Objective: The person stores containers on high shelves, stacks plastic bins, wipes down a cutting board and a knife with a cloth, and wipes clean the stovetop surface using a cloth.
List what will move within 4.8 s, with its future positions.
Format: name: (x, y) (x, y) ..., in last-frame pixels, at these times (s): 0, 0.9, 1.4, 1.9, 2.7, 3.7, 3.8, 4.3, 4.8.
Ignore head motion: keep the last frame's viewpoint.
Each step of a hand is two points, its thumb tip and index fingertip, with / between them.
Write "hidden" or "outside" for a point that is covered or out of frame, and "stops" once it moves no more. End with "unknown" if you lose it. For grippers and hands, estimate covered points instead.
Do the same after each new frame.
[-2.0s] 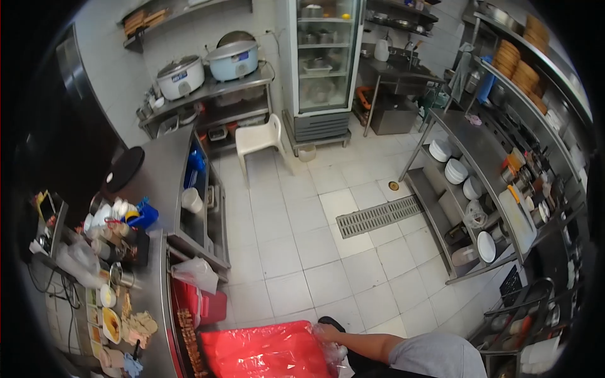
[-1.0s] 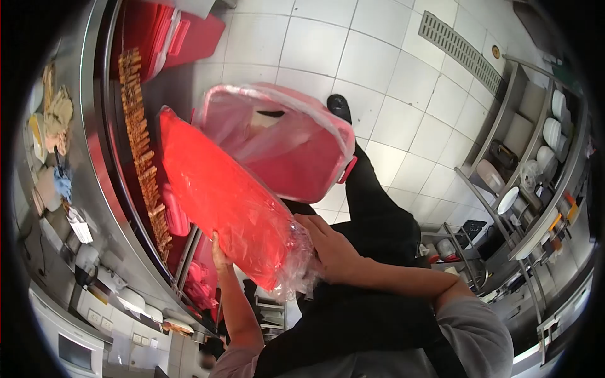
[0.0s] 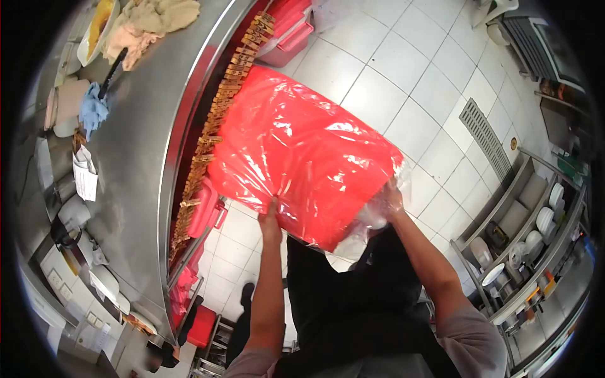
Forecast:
red bags wrapped in clear plastic: (304, 159) (235, 128) stops
pink bin with white liner: (286, 40) (296, 28) (327, 65) (374, 100) (431, 103) (354, 100) (355, 100) (351, 89) (322, 47)
pink lid topped with red bags: (284, 17) (284, 17) (320, 47) (366, 90) (336, 111) (345, 90) (346, 91) (346, 82) (315, 37)
left hand: (274, 199)/(273, 195) (294, 241)/(291, 236) (293, 121)/(292, 118) (339, 124)/(336, 137) (295, 141)/(307, 144) (334, 127)/(314, 133) (336, 131)/(315, 142) (333, 139)/(346, 154) (252, 170)/(269, 158)
right hand: (385, 178)/(374, 168) (301, 24)/(289, 23) (383, 89)/(363, 85) (425, 114)/(433, 113) (388, 214)/(416, 189) (431, 147)/(428, 146) (427, 147)/(420, 146) (413, 126)/(398, 126) (344, 40)/(336, 51)

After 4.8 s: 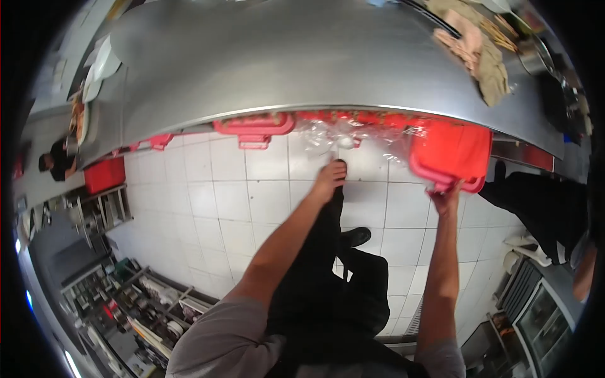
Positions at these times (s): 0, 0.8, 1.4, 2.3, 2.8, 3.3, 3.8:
pink bin with white liner: (449, 163) (468, 137) stops
pink lid topped with red bags: (451, 151) (474, 128) stops
pink plastic bin: (254, 134) (252, 135) (266, 179) (288, 199) (259, 185) (266, 182) (270, 177)
pink lid with two recesses: (254, 123) (252, 121) (267, 164) (258, 175) (262, 164) (267, 168) (272, 162)
left hand: (330, 157)/(342, 164) (231, 141)/(246, 130) (227, 217)/(245, 213) (207, 207)/(229, 214) (226, 212)/(233, 212) (234, 214)/(247, 217) (232, 205)/(248, 198)
right hand: (465, 180)/(450, 174) (309, 234)/(308, 232) (309, 207)/(315, 205) (273, 234)/(280, 226) (299, 221)/(303, 212) (305, 226)/(311, 223) (304, 215)/(308, 214)

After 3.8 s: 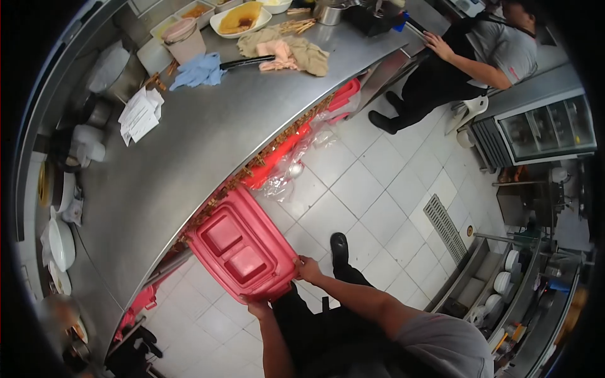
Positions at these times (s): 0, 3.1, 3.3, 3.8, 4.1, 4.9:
left hand: (240, 296)/(246, 284) (501, 189)/(496, 188) (512, 184)/(508, 182) (587, 179)/(587, 175) unknown
right hand: (292, 258)/(295, 257) (568, 244)/(569, 244) (558, 216)/(559, 215) (547, 214)/(545, 215) stops

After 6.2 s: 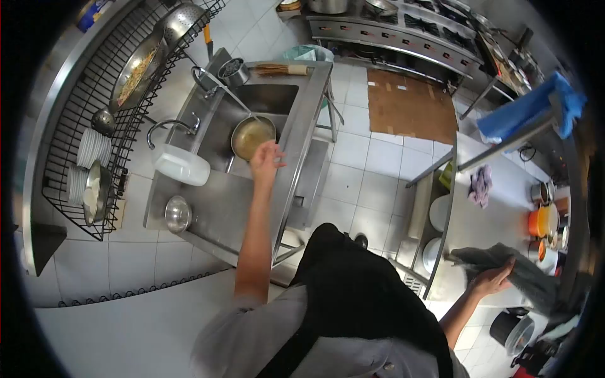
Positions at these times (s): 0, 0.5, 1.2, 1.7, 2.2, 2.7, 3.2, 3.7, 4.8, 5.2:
gray-green towel: (510, 272) (518, 260) (513, 275) (516, 310) outside stops
purple cloth: (480, 186) (480, 186) (480, 186) (480, 186) (480, 186) (482, 186) (491, 203) outside outside outside
left hand: (268, 143)/(270, 140) (213, 105)/(218, 104) (213, 92)/(218, 92) (428, 240)/(433, 243) (480, 309)/(491, 296) (503, 214)/(501, 201) (503, 223)/(503, 216) outside outside outside
right hand: (510, 262)/(512, 255) (530, 260)/(533, 261) (515, 259)/(524, 263) (435, 301)/(440, 302) (357, 368)/(357, 370) (404, 365)/(404, 364) outside outside outside outside

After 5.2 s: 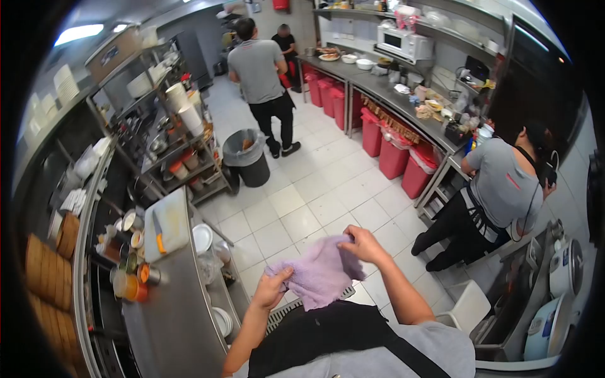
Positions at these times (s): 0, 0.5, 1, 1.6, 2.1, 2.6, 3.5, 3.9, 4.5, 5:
purple cloth: (317, 271) (304, 271) (306, 276) (293, 224) (315, 266) (281, 260) (293, 236) (246, 296) (195, 341) outside
left hand: (286, 267)/(292, 264) (304, 263)/(315, 269) (296, 271)/(296, 267) (230, 214)/(241, 205) (284, 270)/(286, 265) (238, 280)/(232, 277) (283, 221)/(295, 221) (230, 285)/(235, 283) (201, 338)/(192, 330) outside
right hand: (341, 245)/(346, 237) (314, 273)/(313, 263) (310, 275)/(316, 272) (358, 180)/(338, 179) (351, 250)/(344, 247) (317, 233)/(316, 232) (282, 223)/(282, 219) (395, 197)/(390, 197) (324, 282)/(326, 282) (279, 292)/(281, 292)

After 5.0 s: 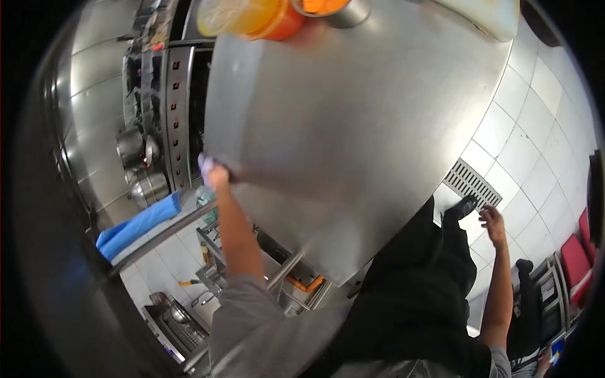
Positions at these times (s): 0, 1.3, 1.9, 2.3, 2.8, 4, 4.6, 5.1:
purple cloth: (207, 168) (531, 186) (504, 57) (342, 280) (347, 227) (260, 140) (232, 135) (534, 145)
left hand: (217, 160)/(213, 153) (523, 176)/(522, 165) (499, 103)/(504, 89) (354, 293)/(352, 286) (380, 229)/(372, 218) (280, 139)/(267, 136) (255, 131)/(238, 130) (534, 133)/(531, 118)
right hand: (486, 212)/(484, 208) (494, 268)/(493, 266) (517, 269)/(516, 266) (512, 271)/(511, 269) (531, 225)/(529, 219) (512, 219)/(511, 215) (506, 225)/(505, 222) (519, 233)/(518, 230)

